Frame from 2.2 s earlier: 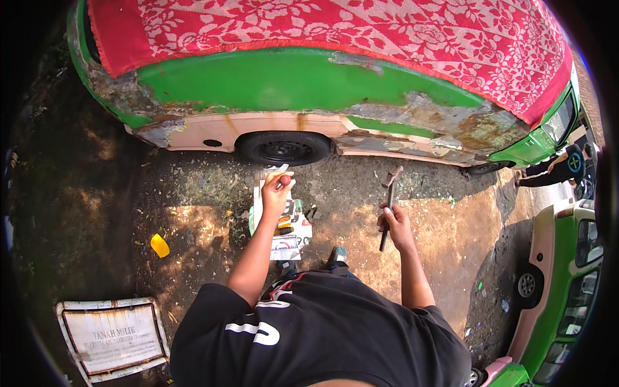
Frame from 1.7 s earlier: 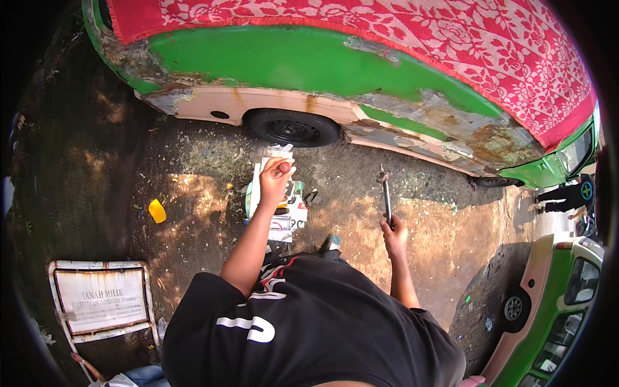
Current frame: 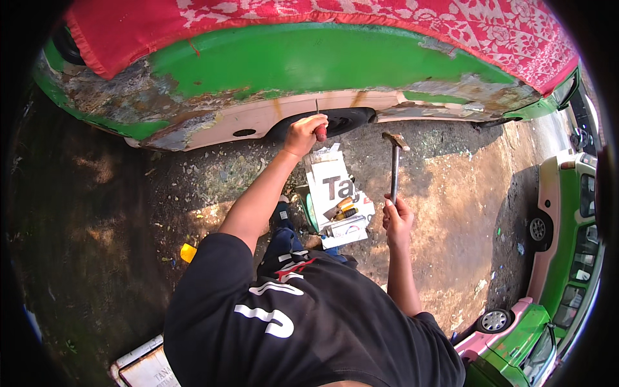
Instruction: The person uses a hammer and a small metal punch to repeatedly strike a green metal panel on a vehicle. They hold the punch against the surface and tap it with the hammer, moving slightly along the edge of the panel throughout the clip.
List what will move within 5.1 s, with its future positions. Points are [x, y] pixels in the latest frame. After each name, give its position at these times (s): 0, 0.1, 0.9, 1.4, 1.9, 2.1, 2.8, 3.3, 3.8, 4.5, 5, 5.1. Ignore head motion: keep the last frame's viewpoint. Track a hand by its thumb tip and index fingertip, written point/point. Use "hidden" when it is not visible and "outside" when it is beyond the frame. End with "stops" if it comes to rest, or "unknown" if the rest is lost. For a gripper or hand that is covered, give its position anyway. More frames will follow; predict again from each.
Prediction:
metal-handled hammer: [395, 172] [394, 170] [390, 163] [361, 156] [345, 145] [352, 157] [383, 155] [388, 156] [378, 151] [375, 152] [388, 155] [372, 147]
red-handled metal punch: [320, 126] [321, 120] [321, 116] [322, 112] [323, 106] [324, 110] [345, 109] stops
left hand: [319, 127]/[326, 118] [319, 124]/[327, 115] [318, 124]/[325, 118] [320, 118]/[325, 114] [321, 110]/[325, 107] [324, 117]/[328, 113] [347, 113]/[346, 113] [350, 118]/[350, 116] [344, 113]/[344, 111] stops
right hand: [388, 201]/[385, 196] [387, 200]/[385, 195] [388, 192]/[385, 188] [368, 183]/[369, 167] [357, 171]/[358, 160] [360, 179]/[360, 168] [382, 181]/[383, 171] [386, 180]/[388, 169] [376, 177]/[376, 166] [376, 176]/[375, 166] [377, 179]/[376, 169] [374, 174]/[375, 164]

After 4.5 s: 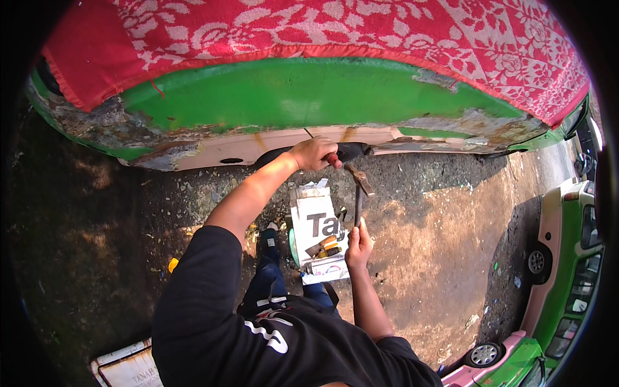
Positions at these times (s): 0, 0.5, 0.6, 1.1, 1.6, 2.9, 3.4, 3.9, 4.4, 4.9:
metal-handled hammer: [359, 201] [373, 205] [356, 195] [360, 204] [356, 210] [317, 202] [322, 184] [353, 186] [343, 191] [315, 205]
red-handled metal punch: [326, 152] [326, 151] [329, 150] [323, 151] [293, 167] [290, 154] [290, 142] [279, 162] [286, 159] [290, 155]
left hand: [330, 161]/[327, 157] [329, 160]/[329, 154] [331, 159]/[331, 154] [326, 160]/[327, 154] [293, 172]/[296, 167] [289, 159]/[297, 149] [292, 140]/[291, 142] [280, 170]/[283, 163] [285, 166]/[287, 161] [289, 161]/[293, 158]
right hand: [356, 228]/[358, 216] [358, 230]/[359, 218] [355, 225]/[358, 213] [358, 233]/[358, 219] [354, 239]/[355, 225] [323, 226]/[323, 212] [328, 210]/[329, 195] [351, 217]/[354, 202] [345, 223]/[347, 209] [329, 228]/[330, 215]

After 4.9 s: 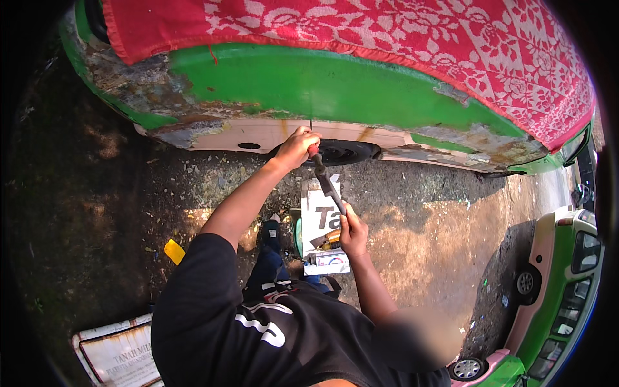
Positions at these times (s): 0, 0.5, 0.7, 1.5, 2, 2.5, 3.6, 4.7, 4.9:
metal-handled hammer: [333, 192] [344, 190] [342, 192] [321, 186] [313, 181] [320, 192] [299, 187] [307, 181] [302, 177]
red-handled metal punch: [312, 144] [305, 148] [297, 149] [294, 144] [289, 138] [292, 144] [289, 141] [293, 134] [292, 141]
left hand: [311, 150]/[315, 147] [305, 151]/[308, 149] [302, 153]/[301, 149] [296, 149]/[296, 147] [292, 145]/[296, 139] [296, 146]/[298, 141] [295, 142]/[296, 140] [296, 139]/[295, 136] [297, 144]/[297, 141]
right hand: [344, 214]/[345, 203] [347, 214]/[349, 202] [346, 218]/[348, 206] [333, 212]/[333, 196] [329, 209]/[329, 193] [332, 217]/[333, 201] [321, 209]/[317, 191] stops

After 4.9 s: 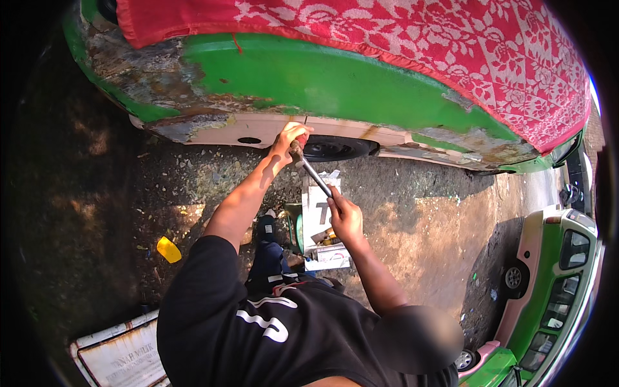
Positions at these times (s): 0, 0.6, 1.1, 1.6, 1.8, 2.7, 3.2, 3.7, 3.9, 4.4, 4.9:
metal-handled hammer: [314, 174] [336, 186] [332, 187] [335, 187] [333, 186] [332, 181] [343, 187] [339, 185] [350, 186] [334, 174] [362, 183]
red-handled metal punch: [302, 136] [291, 143] [294, 144] [307, 142] [305, 140] [309, 138] [310, 141] [316, 139] [319, 138] [309, 136] [322, 144]
left hand: [306, 140]/[307, 137] [295, 144]/[298, 140] [297, 147]/[297, 143] [306, 145]/[313, 140] [304, 144]/[311, 139] [308, 144]/[314, 140] [308, 147]/[319, 139] [313, 143]/[317, 139] [319, 143]/[320, 140] [307, 138]/[311, 137] [317, 153]/[321, 148]
right hand: [332, 203]/[332, 188] [345, 214]/[347, 199] [343, 216]/[344, 201] [346, 215]/[347, 200] [345, 213]/[347, 198] [342, 208]/[344, 194] [351, 214]/[353, 200] [349, 213]/[351, 200] [352, 213]/[355, 200] [341, 202]/[345, 191] [359, 209]/[360, 199]

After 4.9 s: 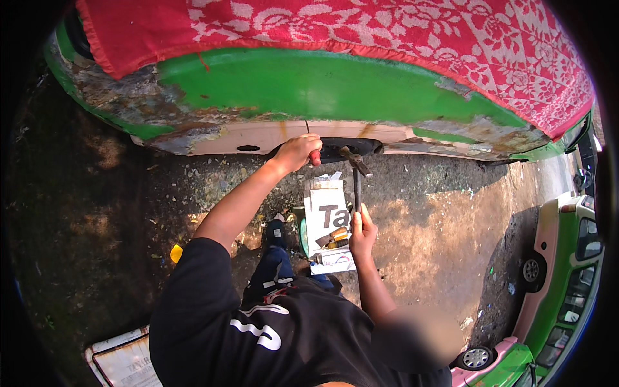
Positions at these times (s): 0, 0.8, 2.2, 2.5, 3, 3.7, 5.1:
metal-handled hammer: [357, 186] [356, 189] [345, 195] [357, 197] [370, 201] [387, 188] [398, 185]
red-handled metal punch: [313, 148] [309, 146] [301, 149] [314, 148] [331, 143] [341, 144] [345, 141]
left hand: [310, 158]/[312, 153] [309, 151]/[309, 148] [302, 150]/[302, 149] [317, 149]/[314, 147] [330, 146]/[331, 145] [348, 153]/[344, 149] [355, 148]/[348, 145]
right hand: [355, 213]/[356, 202] [356, 217]/[357, 206] [348, 223]/[351, 211] [357, 224]/[360, 214] [368, 227]/[372, 217] [374, 212]/[371, 203] [390, 205]/[384, 199]

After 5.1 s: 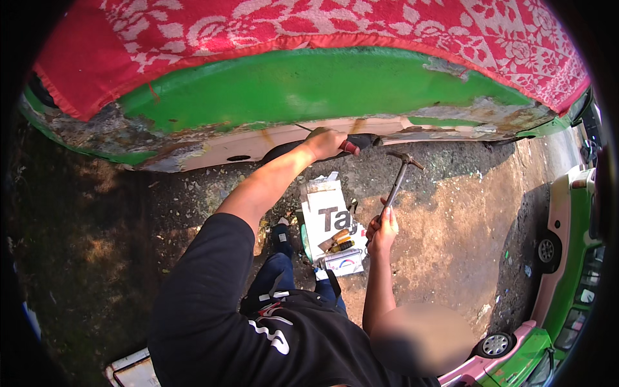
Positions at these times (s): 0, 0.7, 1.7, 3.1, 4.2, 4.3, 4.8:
metal-handled hammer: [397, 184] [382, 189] [385, 196] [396, 239] [400, 220] [404, 208] [412, 198]
red-handled metal punch: [336, 141] [336, 141] [332, 146] [294, 213] [354, 164] [359, 159] [362, 147]
left hand: [347, 148]/[339, 145] [344, 146]/[340, 142] [336, 152]/[336, 149] [303, 215]/[300, 208] [352, 167]/[362, 162] [357, 161]/[365, 156] [360, 150]/[368, 144]
right hand: [389, 207]/[383, 199] [373, 209]/[365, 200] [378, 217]/[371, 208] [393, 259]/[385, 249] [397, 247]/[389, 237] [402, 235]/[394, 226] [409, 223]/[401, 215]

